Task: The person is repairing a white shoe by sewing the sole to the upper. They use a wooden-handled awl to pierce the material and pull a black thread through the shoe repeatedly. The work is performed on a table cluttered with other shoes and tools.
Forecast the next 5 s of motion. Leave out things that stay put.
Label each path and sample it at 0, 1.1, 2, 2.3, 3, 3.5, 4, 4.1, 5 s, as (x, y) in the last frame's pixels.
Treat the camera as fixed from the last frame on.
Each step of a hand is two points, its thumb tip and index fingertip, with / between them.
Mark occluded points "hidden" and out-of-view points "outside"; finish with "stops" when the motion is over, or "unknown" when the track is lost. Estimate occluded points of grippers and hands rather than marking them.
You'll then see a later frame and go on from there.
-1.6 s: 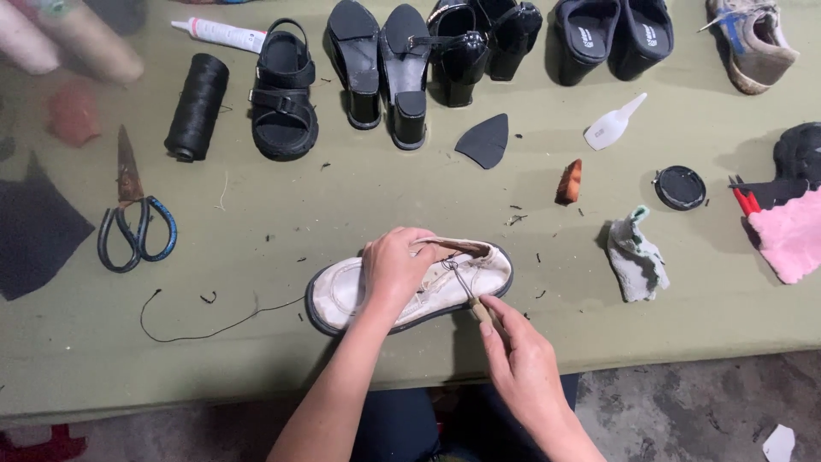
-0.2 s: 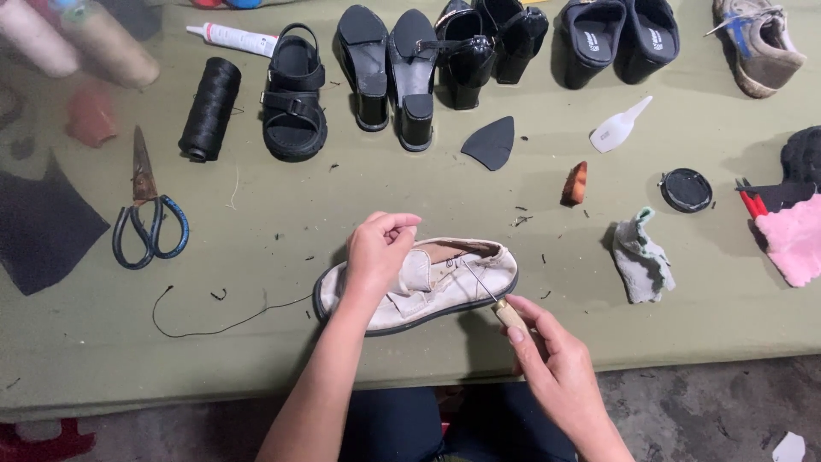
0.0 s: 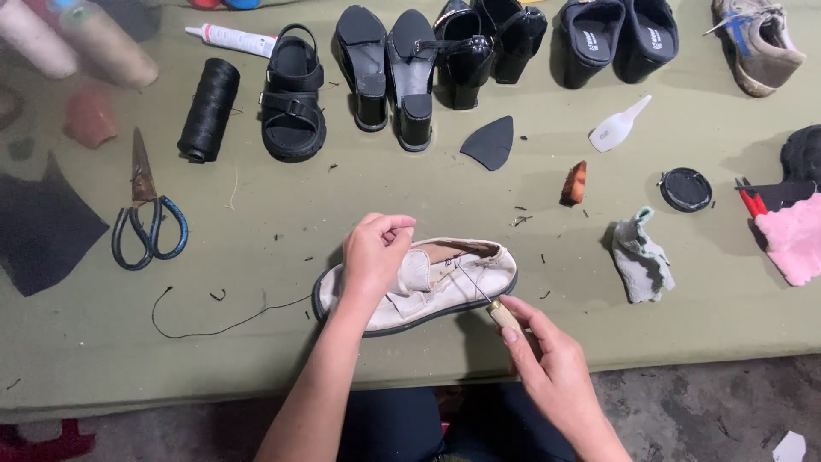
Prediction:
wooden-handled awl: (503, 316) (489, 321) (478, 322) (479, 320) (477, 307) stops
left hand: (405, 233)/(413, 227) (430, 253)/(433, 244) (424, 256)/(432, 239) (423, 256)/(431, 237) (425, 255)/(434, 238) (428, 255)/(435, 244) stops
right hand: (507, 331)/(500, 302) (491, 337)/(487, 304) (482, 338)/(475, 305) (481, 336)/(475, 303) (483, 323)/(475, 291) stops

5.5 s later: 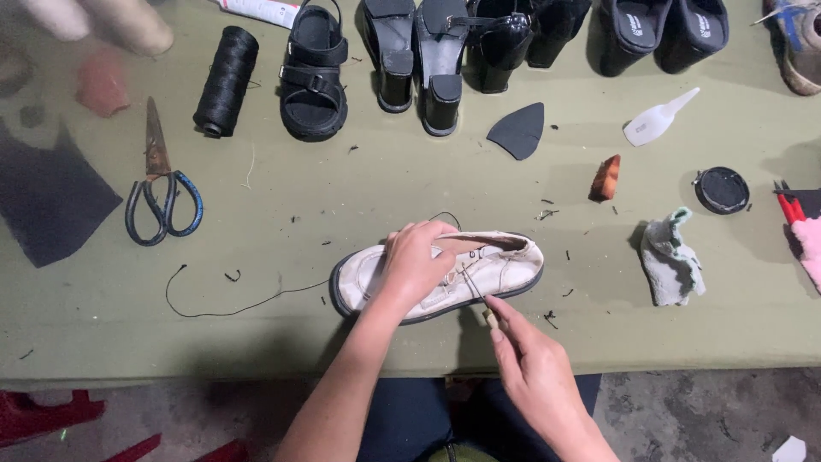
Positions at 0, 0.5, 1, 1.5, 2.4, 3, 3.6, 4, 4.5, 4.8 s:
white shoe with black sole: (437, 277) (438, 278) (439, 278) (443, 280) (456, 297) (442, 280) stops
wooden-handled awl: (490, 317) (487, 305) (486, 302) (492, 323) (490, 348) (497, 334) (489, 305) (486, 300) (482, 299) (480, 296)
left hand: (449, 250)/(457, 234) (445, 247)/(455, 235) (446, 246)/(455, 235) (454, 271)/(464, 275) (452, 306)/(472, 314) (440, 265)/(456, 262) (444, 248)/(451, 243) (445, 247)/(451, 242) (444, 248)/(452, 245) (445, 252)/(452, 251)
right hand: (496, 335)/(488, 299) (493, 322)/(487, 288) (489, 316)/(484, 285) (491, 337)/(497, 303) (485, 354)/(484, 334) (494, 348)/(497, 313) (487, 320)/(486, 292) (485, 316)/(485, 286) stops

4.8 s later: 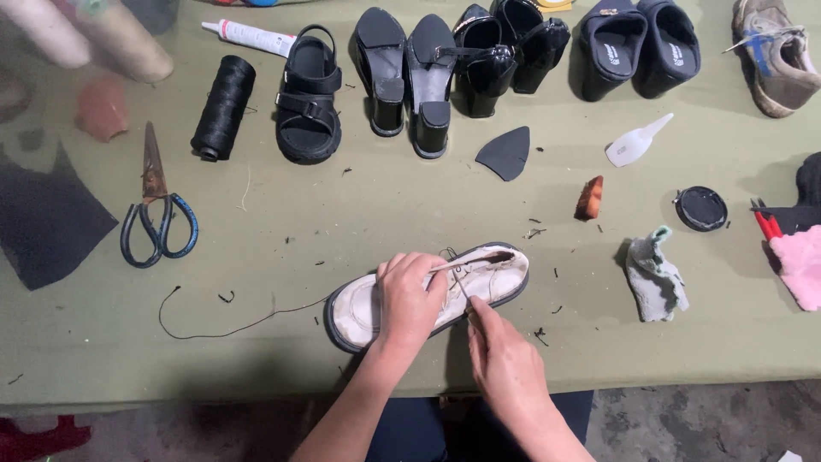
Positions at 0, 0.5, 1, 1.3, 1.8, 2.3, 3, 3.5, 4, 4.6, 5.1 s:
left hand: (436, 271)/(444, 269) (436, 280)/(446, 282) (434, 281)/(445, 287) (435, 282)/(446, 291) (433, 282)/(449, 287) (436, 281)/(450, 284) (432, 281)/(447, 282) (433, 278)/(442, 278) (437, 267)/(438, 259) stops

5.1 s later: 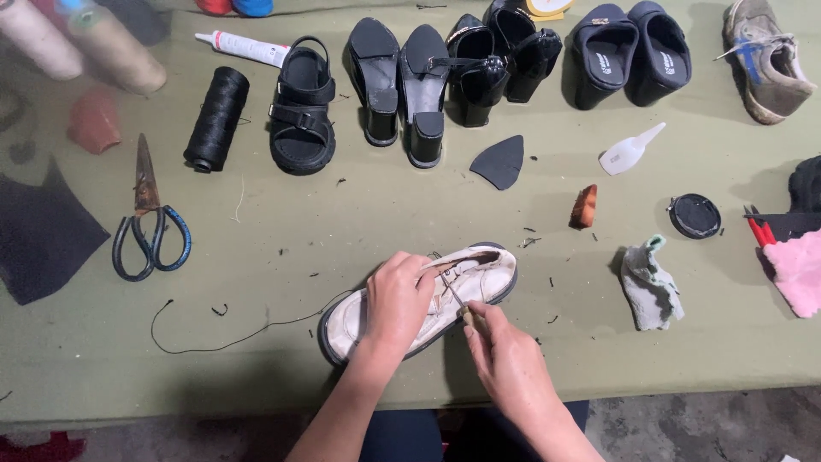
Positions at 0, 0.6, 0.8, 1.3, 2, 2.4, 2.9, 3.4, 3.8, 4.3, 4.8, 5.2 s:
white shoe with black sole: (422, 302) (420, 301) (424, 305) (427, 309) (441, 326) (447, 336) (449, 340) (448, 337) (447, 336) stops
wooden-handled awl: (468, 317) (458, 307) (459, 302) (466, 315) (487, 367) (495, 397) (492, 395) (492, 390) (488, 389) stops
strand of black thread: (240, 340) (240, 340) (240, 340) (240, 340) (240, 340) (240, 340) (240, 340) (255, 348) (260, 347) (255, 353) (255, 351) (267, 355)
left hand: (429, 271)/(429, 268) (427, 281)/(432, 282) (432, 289)/(439, 291) (442, 289)/(440, 287) (455, 333)/(469, 336) (472, 353)/(482, 356) (469, 322)/(476, 306) (464, 300)/(459, 304) (442, 300)/(437, 325) (437, 310)/(438, 331) (443, 289)/(459, 304) (454, 302)/(464, 323)
right hand: (469, 333)/(472, 305) (460, 324)/(465, 301) (458, 316)/(462, 293) (467, 329)/(474, 309) (485, 378)/(493, 360) (504, 363)/(480, 409) (497, 364)/(491, 415) (497, 360)/(486, 409) (494, 358)/(491, 408) (494, 360)/(491, 402) stops

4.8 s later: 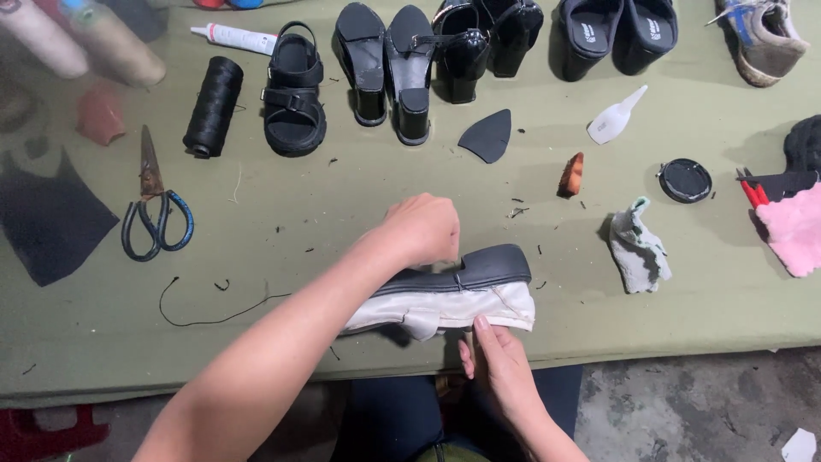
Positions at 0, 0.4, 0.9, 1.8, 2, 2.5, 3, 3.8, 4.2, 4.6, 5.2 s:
white shoe with black sole: (428, 295) (428, 296) (425, 287) (429, 290) (431, 290) (428, 289) (429, 289) (428, 289) (430, 290) (425, 283) (422, 267)
wooden-handled awl: (471, 343) (470, 341) (470, 336) (468, 335) (469, 335) (467, 333) (467, 332) (466, 332) (467, 331) (467, 331) (471, 308)
left hand: (425, 248)/(440, 261) (434, 258)/(444, 276) (444, 295)/(424, 308) (427, 250)/(425, 250) (446, 246)/(442, 242) (429, 251)/(432, 262) (429, 244)/(434, 253) (432, 244)/(437, 243) (453, 251)/(455, 255) (439, 280)/(425, 294) (425, 262)/(419, 275)
right hand: (477, 315)/(472, 355) (476, 313)/(474, 352) (474, 309)/(473, 346) (472, 315)/(469, 344) (472, 315)/(469, 344) (470, 310)/(468, 340) (469, 309)/(468, 338) (469, 309)/(467, 342) (468, 308)/(468, 340) (471, 311)/(469, 333) (469, 303)/(448, 286)

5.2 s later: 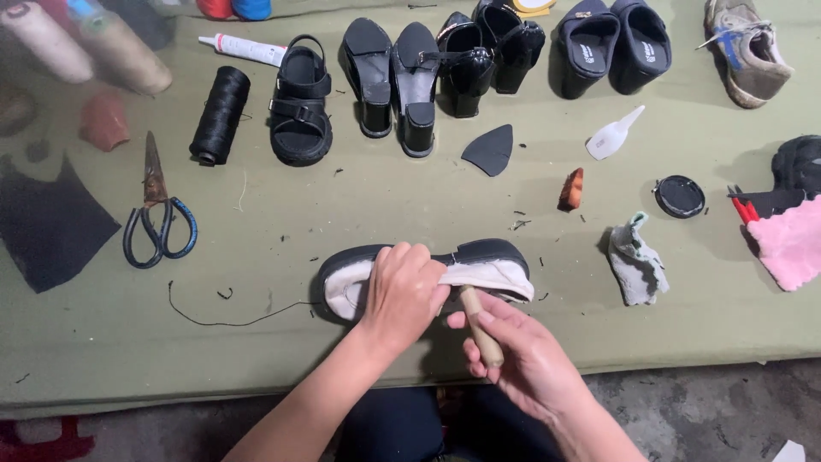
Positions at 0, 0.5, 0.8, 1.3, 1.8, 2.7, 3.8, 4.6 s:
white shoe with black sole: (428, 280) (426, 293) (425, 294) (426, 295) (426, 295) (427, 295) (407, 277) (408, 282)
wooden-handled awl: (478, 321) (478, 287) (478, 300) (473, 328) (482, 328) (511, 313) (520, 307) (509, 330)
left hand: (431, 274)/(426, 288) (434, 266)/(427, 278) (433, 268)/(427, 274) (442, 266)/(427, 269) (440, 265)/(430, 267) (444, 270)/(442, 258) (428, 275)/(432, 287) (425, 289)/(432, 301)
right hand: (477, 315)/(455, 299) (474, 297)/(462, 277) (454, 305)/(460, 290) (460, 356)/(465, 346) (468, 353)/(473, 337) (529, 330)/(512, 313) (534, 342)/(527, 315) (479, 331)/(466, 302)

